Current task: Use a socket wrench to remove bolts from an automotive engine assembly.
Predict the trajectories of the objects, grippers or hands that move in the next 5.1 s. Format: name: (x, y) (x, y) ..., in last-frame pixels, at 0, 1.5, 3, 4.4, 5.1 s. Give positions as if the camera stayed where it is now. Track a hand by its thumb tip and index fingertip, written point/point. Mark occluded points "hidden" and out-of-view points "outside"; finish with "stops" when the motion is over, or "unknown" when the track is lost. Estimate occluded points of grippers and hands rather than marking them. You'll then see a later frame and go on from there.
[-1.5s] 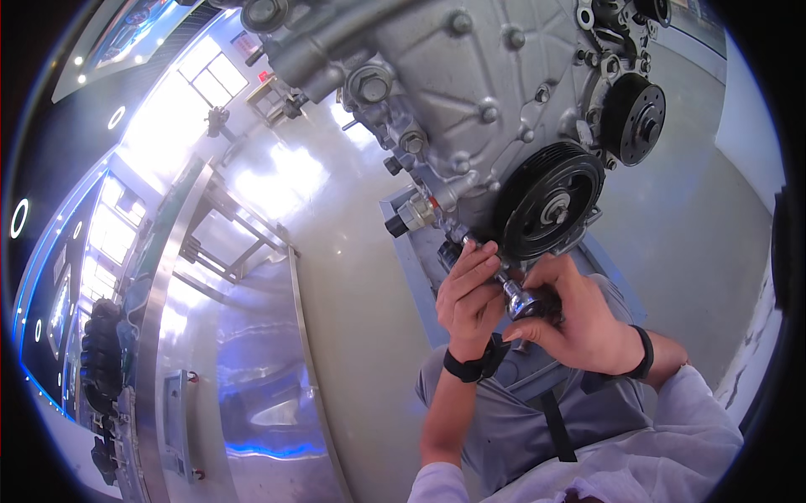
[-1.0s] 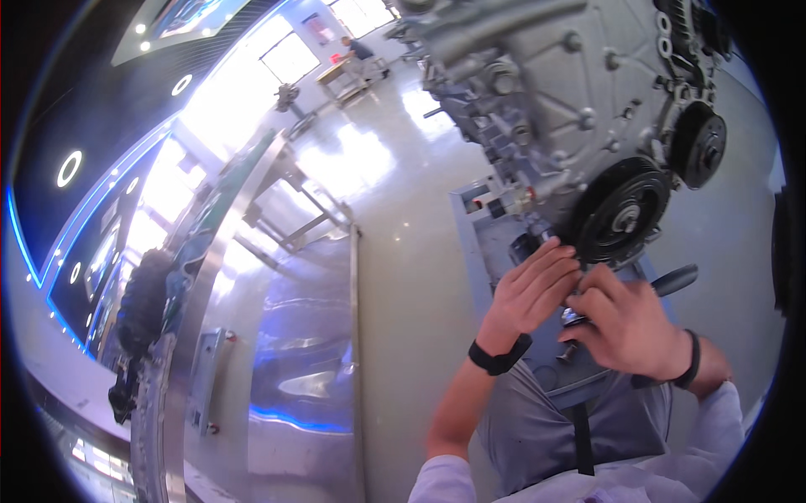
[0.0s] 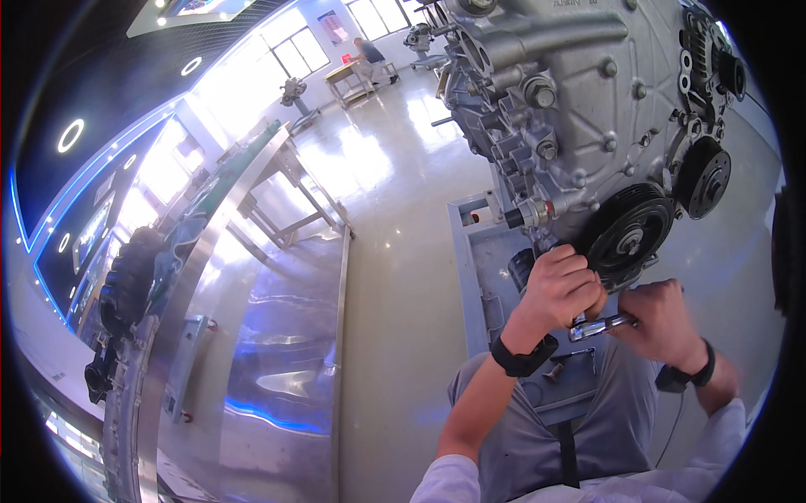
chrome ratchet socket wrench with black handle: (598, 327) (596, 328) (601, 309) (606, 320) (588, 316)
left hand: (590, 270)/(576, 293) (587, 262)/(570, 293) (609, 250)/(592, 274) (597, 270)/(601, 273) (574, 270)/(582, 260)
right hand: (612, 324)/(634, 314) (617, 320)/(625, 316) (603, 312)/(629, 299) (600, 321)/(625, 295) (574, 328)/(601, 302)

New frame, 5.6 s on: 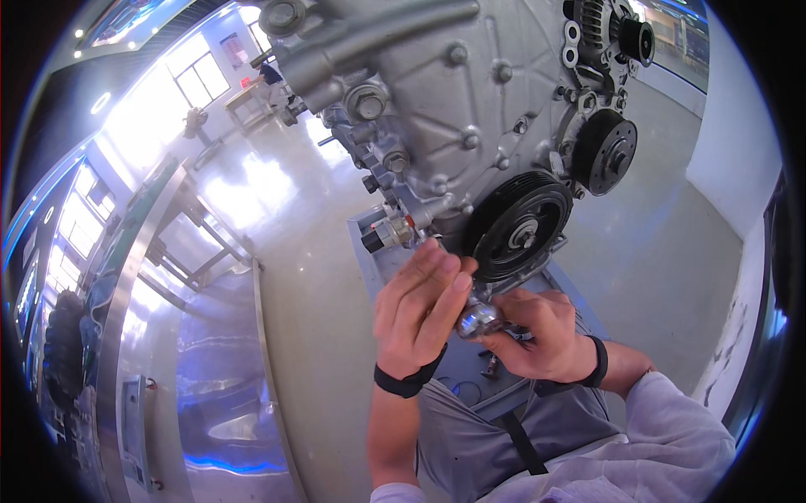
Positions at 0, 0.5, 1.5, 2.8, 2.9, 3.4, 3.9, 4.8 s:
chrome ratchet socket wrench with black handle: (485, 321) (493, 309) (499, 300) (504, 299) (505, 298) (501, 312) (505, 313) (500, 307)
left hand: (464, 269)/(461, 265) (465, 273)/(467, 256) (474, 263)/(473, 248) (474, 265)/(470, 259) (471, 267)/(467, 262) (478, 277)/(475, 267) stops
right hand: (477, 335)/(493, 307) (516, 298)/(506, 265) (520, 320)/(492, 270) (540, 283)/(531, 255) (529, 289)/(563, 254) (500, 305)/(551, 286) (491, 298)/(537, 296) (509, 311)/(540, 289)

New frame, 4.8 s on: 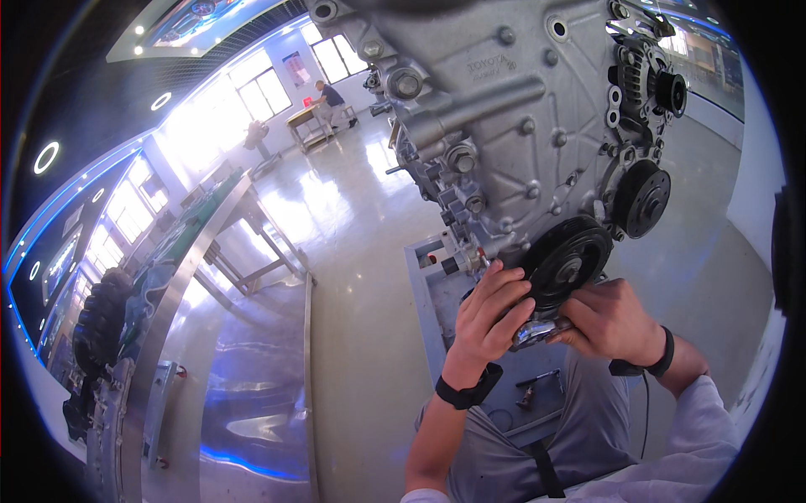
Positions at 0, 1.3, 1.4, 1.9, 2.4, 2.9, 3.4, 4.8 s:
chrome ratchet socket wrench with black handle: (544, 329) (542, 308) (536, 303) (508, 312) (500, 315) (525, 289) (517, 289) (511, 291)
left hand: (532, 302)/(531, 295) (526, 268)/(522, 261) (520, 260)/(516, 252) (511, 257)/(504, 253) (494, 248)/(497, 247) (500, 240)/(499, 230) (493, 236)/(499, 219) (500, 264)/(490, 235)
right hand: (551, 334)/(579, 317) (537, 319)/(561, 298) (528, 323)/(551, 305) (506, 337)/(506, 326) (511, 335)/(510, 333) (518, 319)/(483, 346) (532, 313)/(550, 293) (552, 281)/(553, 253)

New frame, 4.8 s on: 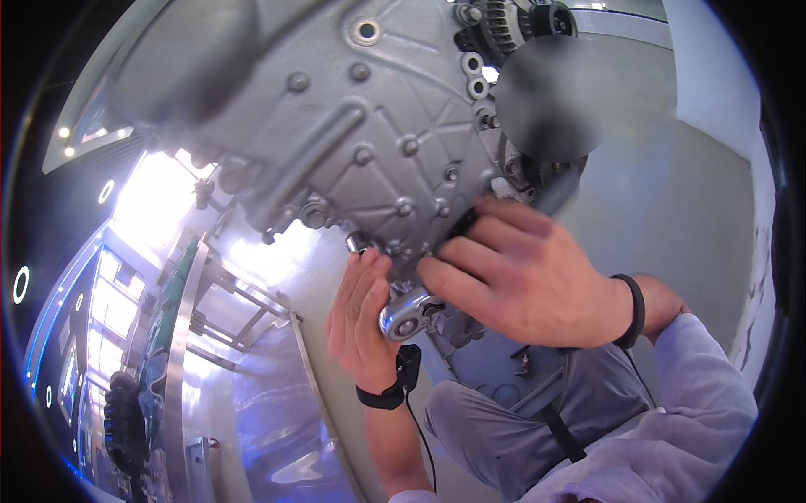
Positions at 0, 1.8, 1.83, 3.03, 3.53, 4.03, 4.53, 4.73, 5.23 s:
chrome ratchet socket wrench with black handle: (418, 311) (421, 327) (423, 335) (474, 371) (559, 233) outside outside outside outside
left hand: (411, 281)/(381, 265) (427, 333)/(353, 251) (435, 340)/(362, 258) (459, 337)/(435, 322) (478, 268)/(480, 263) (505, 279)/(506, 278) (548, 323)/(547, 320) (543, 315)/(541, 311) (536, 9)/outside
right hand: (460, 288)/(442, 268) (432, 349)/(464, 288) (436, 348)/(467, 289) (459, 359)/(488, 317) (547, 275)/(552, 220) outside outside outside outside

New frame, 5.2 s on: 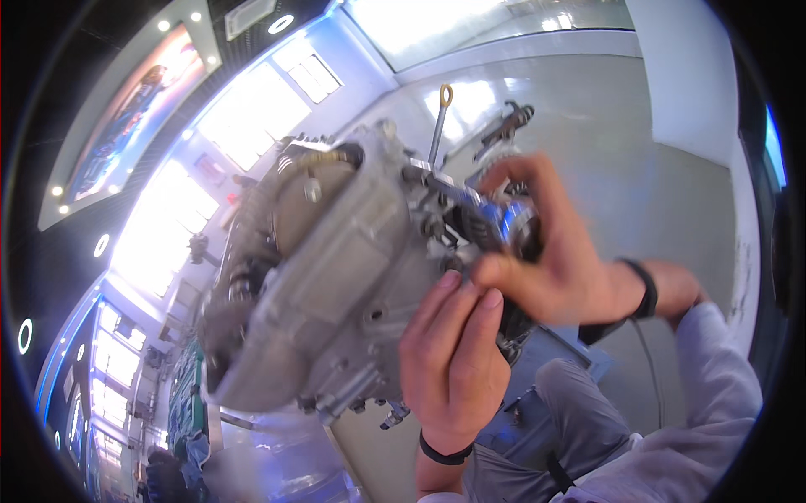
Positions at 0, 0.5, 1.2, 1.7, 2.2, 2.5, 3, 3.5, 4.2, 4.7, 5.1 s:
chrome ratchet socket wrench with black handle: (506, 226) (527, 306) (547, 306) (487, 254) (507, 281) (522, 303) (566, 264) (573, 271) (577, 277) (610, 281) (579, 272)
left hand: (484, 318)/(495, 310) (470, 279)/(501, 270) (504, 269)/(514, 274) (490, 256)/(488, 279) (509, 235)/(504, 233) (479, 275)/(497, 279) (483, 251)/(502, 246) (489, 243)/(514, 249) (485, 246)/(510, 262) (521, 281)/(545, 282) (483, 277)/(507, 279)
right hand: (476, 299)/(499, 203) (494, 349)/(530, 285) (537, 332)/(539, 317) (511, 308)/(513, 303) (512, 268)/(512, 258) (500, 338)/(551, 308) (580, 268)/(594, 243) (578, 287)/(595, 274) (573, 306)/(590, 288) (613, 290)/(613, 278) (586, 277)/(584, 260)

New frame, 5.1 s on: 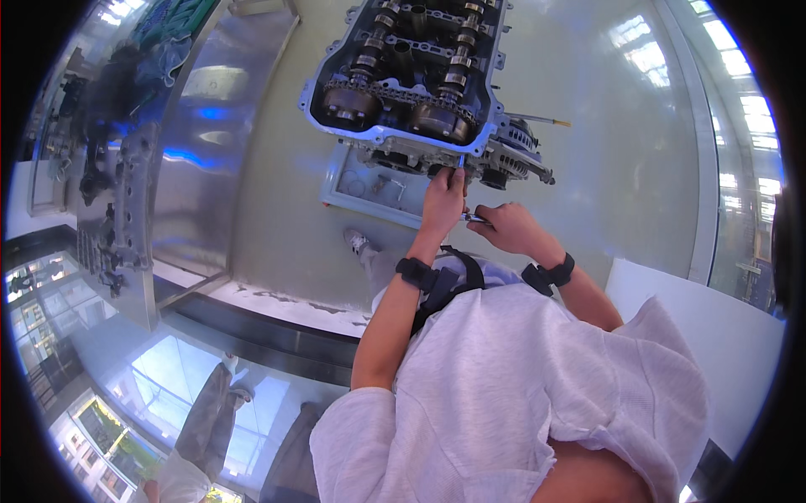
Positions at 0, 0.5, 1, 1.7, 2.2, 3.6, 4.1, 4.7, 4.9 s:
chrome ratchet socket wrench with black handle: (476, 219) (478, 222) (497, 227) (484, 215) stops
left hand: (460, 167)/(464, 177) (463, 161)/(462, 161) (477, 149)/(482, 155) (474, 160)/(478, 171) (469, 166)/(478, 183) (475, 187)/(475, 186) (471, 191)/(467, 186) (462, 188)/(458, 178) (470, 194)/(467, 184)
right hand: (473, 224)/(484, 219) (484, 228)/(496, 228) (497, 234)/(511, 239) (486, 219)/(503, 217) (480, 218)/(496, 218) (499, 215)/(501, 213) stops

